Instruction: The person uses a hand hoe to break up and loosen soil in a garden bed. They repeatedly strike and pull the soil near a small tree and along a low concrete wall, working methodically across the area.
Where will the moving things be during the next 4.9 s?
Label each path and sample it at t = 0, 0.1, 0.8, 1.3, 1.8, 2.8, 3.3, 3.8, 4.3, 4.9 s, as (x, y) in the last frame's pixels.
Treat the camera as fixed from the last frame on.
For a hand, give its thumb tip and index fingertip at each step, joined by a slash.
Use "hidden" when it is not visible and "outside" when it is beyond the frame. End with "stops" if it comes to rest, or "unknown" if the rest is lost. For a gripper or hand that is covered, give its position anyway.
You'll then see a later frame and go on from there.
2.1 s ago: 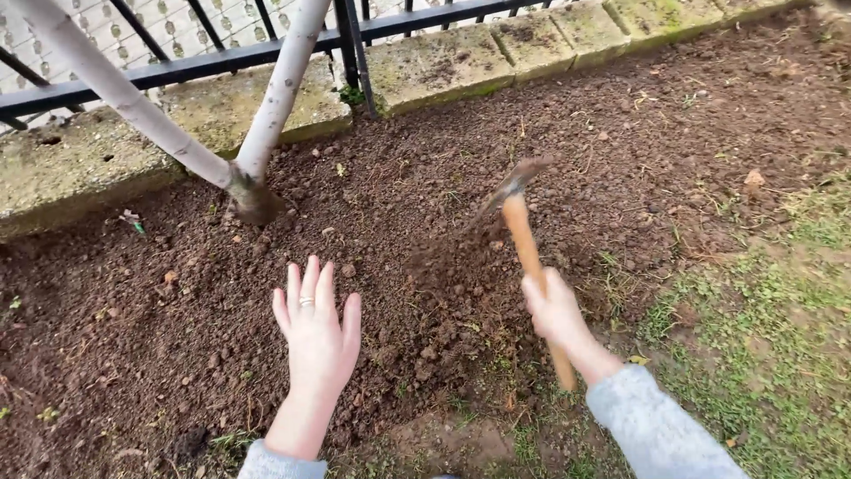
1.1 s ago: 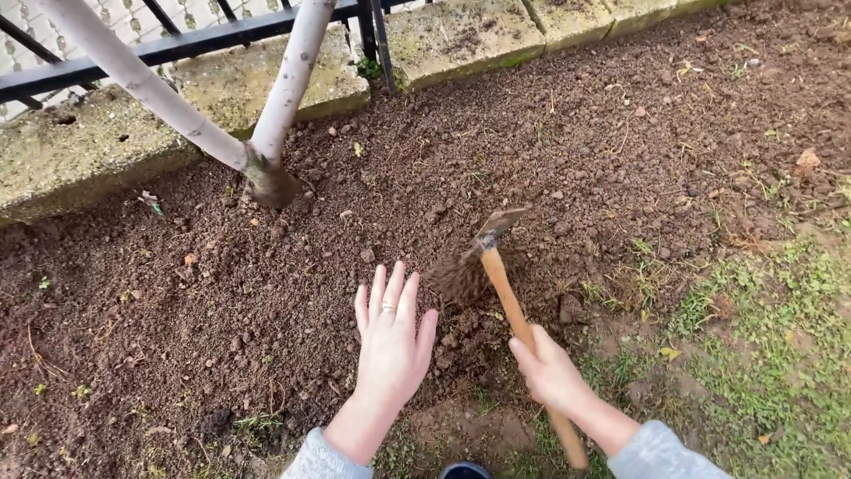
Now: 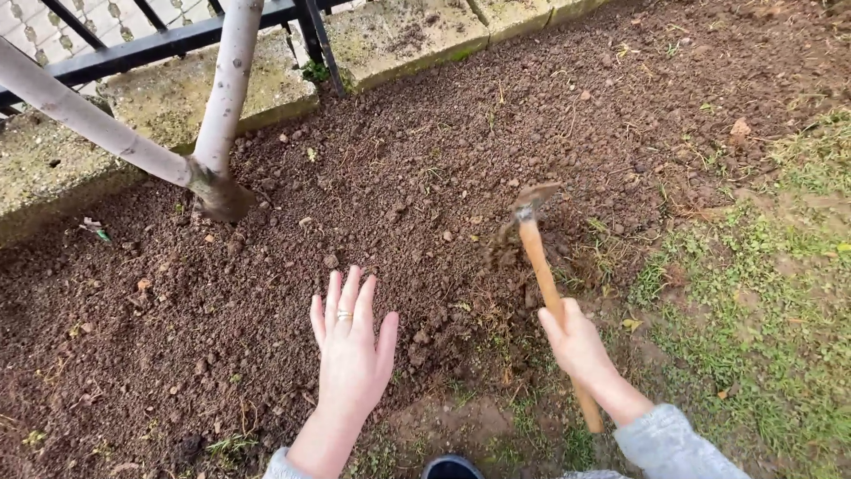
hand hoe with wooden handle: (545, 282) (564, 250) (562, 150) (511, 176) (506, 253) (423, 204) (409, 130) (410, 121) (397, 130) (399, 184)
left hand: (394, 315)/(370, 277) (392, 316)/(369, 278) (379, 322)/(355, 286) (365, 325)/(339, 291) (346, 331)/(320, 297) (314, 325)/(285, 298) (287, 330)/(255, 303) (283, 331)/(252, 304) (283, 334)/(252, 309) (276, 341)/(242, 314)
right hand: (540, 313)/(544, 316) (557, 279)/(561, 277) (549, 175)/(553, 188) (503, 200)/(503, 207) (498, 275)/(494, 284) (418, 217)/(425, 229) (403, 151)/(402, 161) (406, 129)/(396, 140) (390, 148)/(390, 155) (396, 205)/(401, 212)

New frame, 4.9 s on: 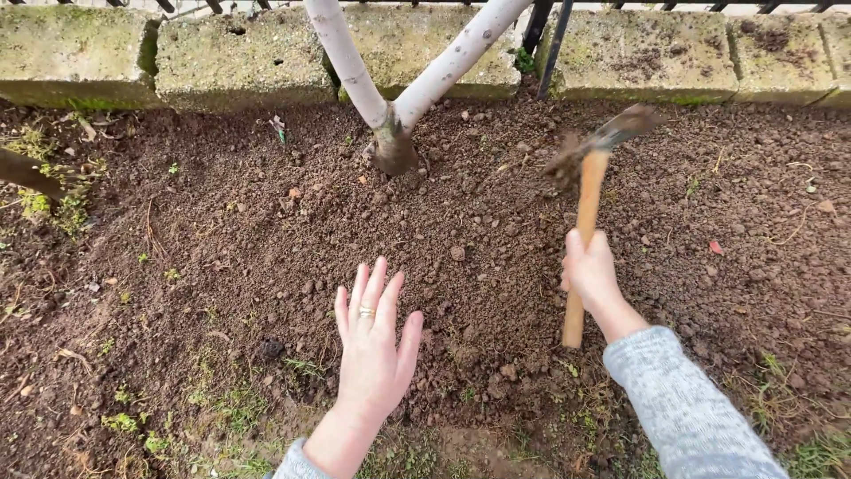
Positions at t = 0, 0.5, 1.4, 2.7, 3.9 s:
hand hoe with wooden handle: (586, 213) (597, 256) (509, 301) (552, 171) (530, 361)
left hand: (418, 314)/(399, 273) (435, 326)/(418, 276) (379, 323)/(380, 268) (359, 316)/(360, 264) (410, 295)/(413, 236)
right hand: (574, 233)/(571, 241) (580, 278)/(583, 282) (504, 329)/(501, 331) (550, 189)/(541, 204) (521, 397)/(519, 409)

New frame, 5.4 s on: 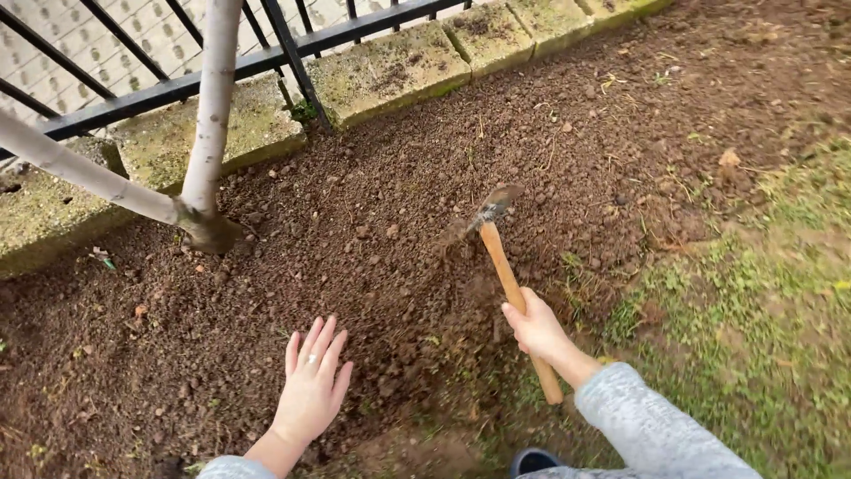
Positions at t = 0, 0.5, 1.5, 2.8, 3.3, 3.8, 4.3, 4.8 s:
hand hoe with wooden handle: (508, 279) (531, 297) (563, 280) (454, 243) (451, 236) (422, 199) (441, 137) (417, 158)
left hand: (351, 366)/(345, 334) (369, 318)/(347, 295) (429, 216)/(410, 182) (390, 270)/(366, 220) (368, 268)/(341, 220) (354, 267)/(321, 217) (352, 274)/(314, 219) (340, 282)/(299, 223)
right hand: (503, 306)/(503, 300) (543, 329)/(540, 317) (575, 317)/(569, 310) (447, 266)/(452, 273) (443, 254)/(447, 259) (414, 218)/(415, 225) (430, 155)/(433, 162) (408, 175)/(409, 182)

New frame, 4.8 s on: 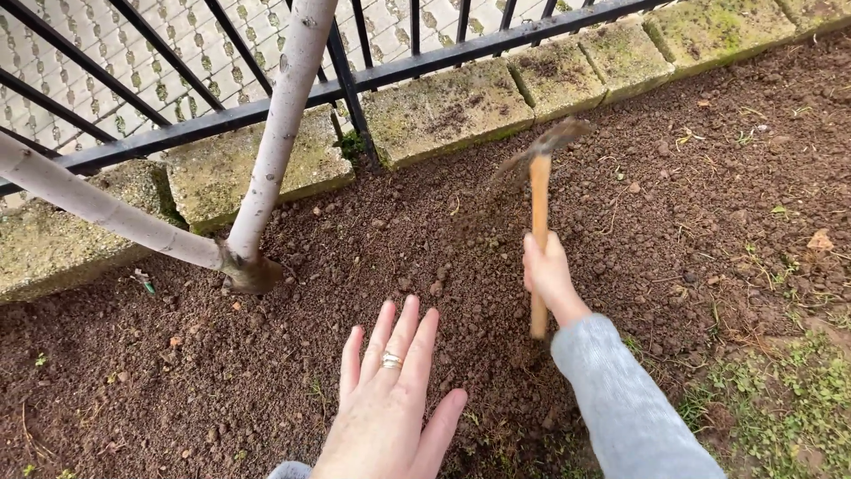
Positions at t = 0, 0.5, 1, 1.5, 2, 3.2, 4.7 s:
hand hoe with wooden handle: (540, 218) (514, 224) (480, 193) (406, 237) (518, 260) (526, 349) (663, 324)
left hand: (465, 392)/(432, 310) (444, 396)/(407, 309) (435, 400)/(392, 315) (448, 410)/(410, 315) (447, 434)/(405, 338) (452, 419)/(412, 333) (435, 402)/(403, 326)
right hand: (526, 235)/(523, 242) (502, 240)/(499, 244) (465, 202)/(467, 210) (401, 258)/(404, 259) (504, 283)/(509, 285) (513, 368)/(519, 369) (638, 335)/(640, 343)

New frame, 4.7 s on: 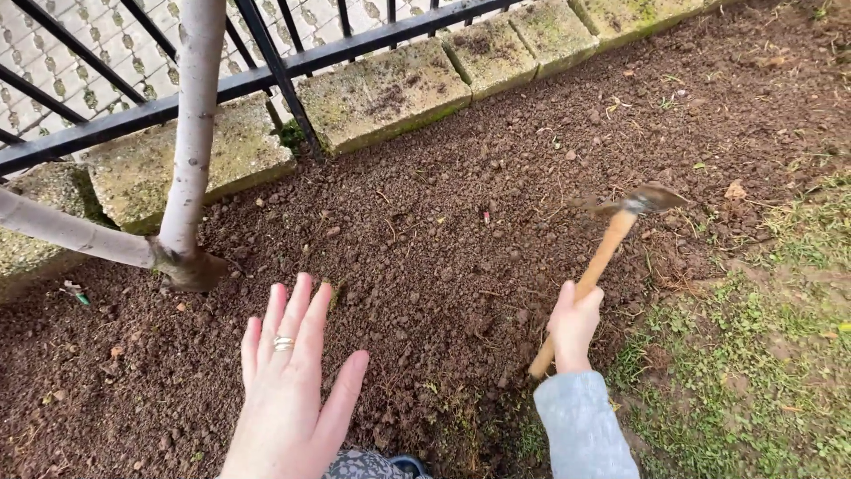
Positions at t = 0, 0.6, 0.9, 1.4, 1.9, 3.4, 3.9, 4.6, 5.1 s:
hand hoe with wooden handle: (594, 270) (570, 294) (556, 310) (515, 312) (533, 277) (525, 353) (474, 269) (532, 229) (552, 249)
left hand: (363, 353)/(327, 285) (367, 359)/(330, 288) (369, 364)/(332, 293) (364, 360)/(333, 292) (368, 356)/(336, 290) (373, 351)/(346, 286) (365, 354)/(341, 293) (379, 273)/(352, 222) (435, 247)/(421, 204)
right hand: (573, 283)/(577, 291) (550, 310)/(550, 312) (536, 327)/(533, 332) (499, 332)/(495, 331) (514, 288)/(511, 297) (527, 380)/(531, 402) (464, 287)/(469, 291) (521, 247)/(526, 247) (545, 272)/(552, 277)

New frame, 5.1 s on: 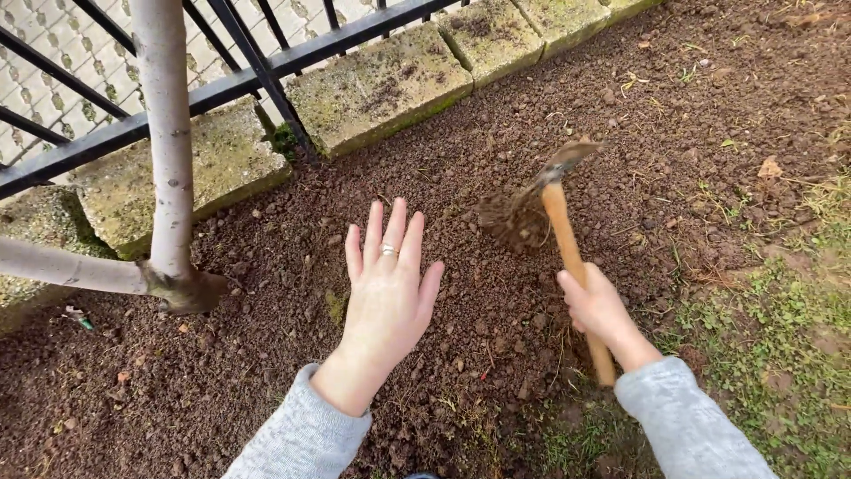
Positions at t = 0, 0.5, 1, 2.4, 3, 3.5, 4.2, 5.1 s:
hand hoe with wooden handle: (569, 250) (584, 291) (636, 287) (593, 197) (557, 204) (510, 216) (492, 211) (458, 291)
left hand: (438, 266)/(420, 218) (443, 262)/(425, 220) (450, 259)/(433, 216) (409, 291)/(384, 243) (396, 287)/(371, 247) (384, 293)/(358, 252) (390, 282)/(362, 237) (371, 282)/(344, 241)
right hand: (563, 277)/(570, 280) (578, 315)/(584, 319) (619, 306)/(626, 317) (585, 216)/(577, 234) (565, 219)/(555, 246) (512, 231)/(508, 256) (486, 231)/(484, 243) (459, 321)/(465, 327)

